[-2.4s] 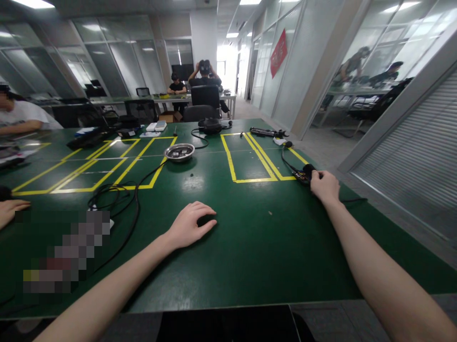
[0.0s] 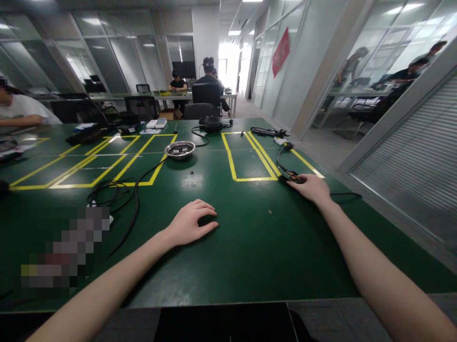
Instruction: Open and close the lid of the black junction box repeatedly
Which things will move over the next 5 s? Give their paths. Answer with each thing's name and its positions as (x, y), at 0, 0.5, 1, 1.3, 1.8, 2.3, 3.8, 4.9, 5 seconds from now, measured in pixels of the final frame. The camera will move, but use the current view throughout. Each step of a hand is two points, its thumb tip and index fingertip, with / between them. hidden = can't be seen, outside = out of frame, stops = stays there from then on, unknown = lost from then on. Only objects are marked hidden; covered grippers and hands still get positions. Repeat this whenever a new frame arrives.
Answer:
black junction box with lid and power cord: hidden (224, 232) (225, 225) (223, 224) (222, 221) (222, 216) (221, 226) stops
left hand: (217, 224)/(218, 219) (224, 241)/(216, 232) (219, 229)/(216, 226) (217, 226)/(214, 221) (217, 224)/(214, 218) (214, 217)/(212, 217) (211, 236)/(213, 223) (211, 224)/(206, 227) (211, 224)/(207, 228)

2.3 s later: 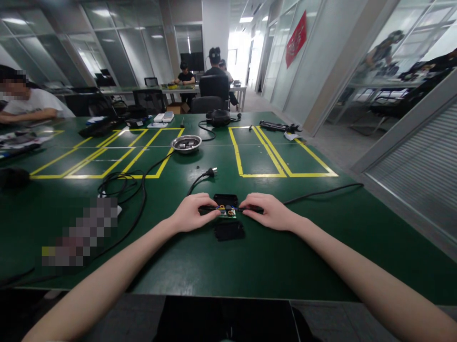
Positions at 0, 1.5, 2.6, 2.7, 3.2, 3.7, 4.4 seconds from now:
black junction box with lid and power cord: (227, 212) (225, 221) (226, 221) (227, 221) (224, 215) stops
left hand: (219, 212)/(217, 212) (216, 230)/(217, 218) (216, 219)/(211, 222) (216, 219)/(211, 222) (221, 229)/(222, 196) (220, 230)/(223, 201) (222, 228)/(219, 213)
right hand: (243, 212)/(241, 213) (244, 224)/(240, 224) (243, 224)/(243, 226) (242, 226)/(243, 227) (237, 211)/(234, 206) (235, 208)/(234, 204) (238, 218)/(236, 211)

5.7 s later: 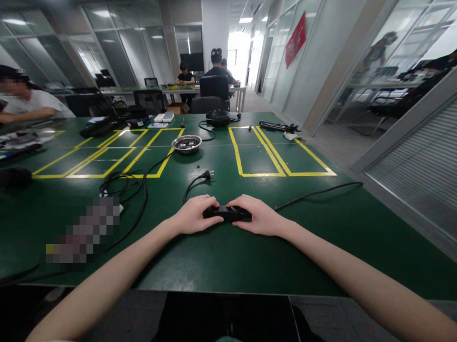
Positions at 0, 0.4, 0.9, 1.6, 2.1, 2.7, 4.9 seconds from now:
black junction box with lid and power cord: (228, 215) (227, 213) (226, 216) (229, 212) (230, 211) (225, 213) (318, 174)
left hand: (223, 220)/(218, 212) (224, 219)/(224, 209) (227, 222)/(226, 208) (228, 215)/(225, 211) (226, 219)/(224, 210) (228, 214)/(229, 211) (222, 219)/(227, 214)
right hand: (233, 224)/(227, 210) (230, 220)/(224, 209) (230, 221)/(225, 210) (232, 217)/(225, 203) (230, 217)/(232, 211) (230, 224)/(221, 206) (322, 171)/(329, 169)

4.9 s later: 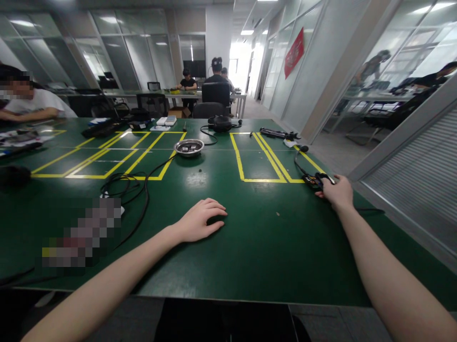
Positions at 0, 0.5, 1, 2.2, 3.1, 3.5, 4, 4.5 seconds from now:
black junction box with lid and power cord: (318, 181) (318, 179) hidden (235, 229) (233, 231) (229, 226) (229, 223) (230, 220)
left hand: (223, 224)/(228, 219) (223, 225)/(228, 221) (224, 225)/(228, 221) (232, 251)/(231, 214) (230, 255)/(233, 216) (225, 241)/(228, 210) (227, 231)/(226, 209) (219, 217)/(219, 216)
right hand: (322, 179)/(328, 177) (312, 179)/(320, 176) unknown

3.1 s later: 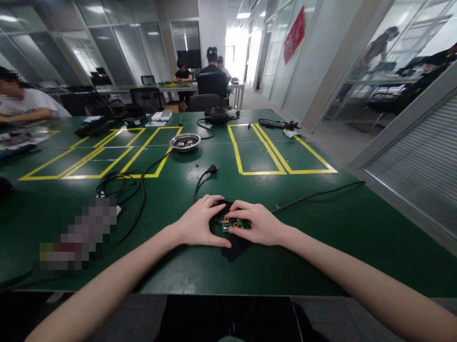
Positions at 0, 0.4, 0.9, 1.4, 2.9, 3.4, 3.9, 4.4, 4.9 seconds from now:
black junction box with lid and power cord: (233, 225) (229, 221) (228, 217) (229, 214) (229, 218) (229, 219) (230, 217) stops
left hand: (230, 250)/(232, 211) (225, 235)/(227, 205) (226, 226)/(225, 204) (217, 213)/(218, 211) (211, 220)/(210, 221) (213, 220)/(204, 223) (221, 220)/(217, 210) (224, 229)/(219, 208) (223, 227)/(220, 203)
right hand: (228, 231)/(223, 222) (229, 227)/(225, 220) (230, 229)/(221, 213) (230, 222)/(225, 211) (242, 209)/(239, 214) (239, 208)/(235, 207) (239, 203)/(236, 193) (239, 208)/(235, 198) (238, 214)/(238, 206)

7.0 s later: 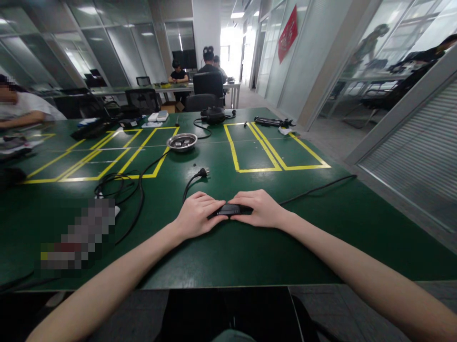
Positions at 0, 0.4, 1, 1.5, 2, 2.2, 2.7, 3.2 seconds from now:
black junction box with lid and power cord: (228, 210) (228, 208) (229, 209) (226, 213) (225, 210) (229, 209) (241, 184) (317, 151)
left hand: (227, 217)/(228, 205) (225, 217)/(225, 204) (225, 216)/(226, 207) (230, 221)/(227, 205) (227, 218)/(226, 207) (225, 216)/(221, 206) (218, 203)/(222, 187) (216, 205)/(222, 187)
right hand: (230, 218)/(225, 209) (231, 215)/(228, 207) (230, 217)/(228, 208) (232, 217)/(228, 209) (230, 221)/(226, 210) (232, 215)/(232, 208) (242, 191)/(234, 174) (311, 153)/(318, 143)

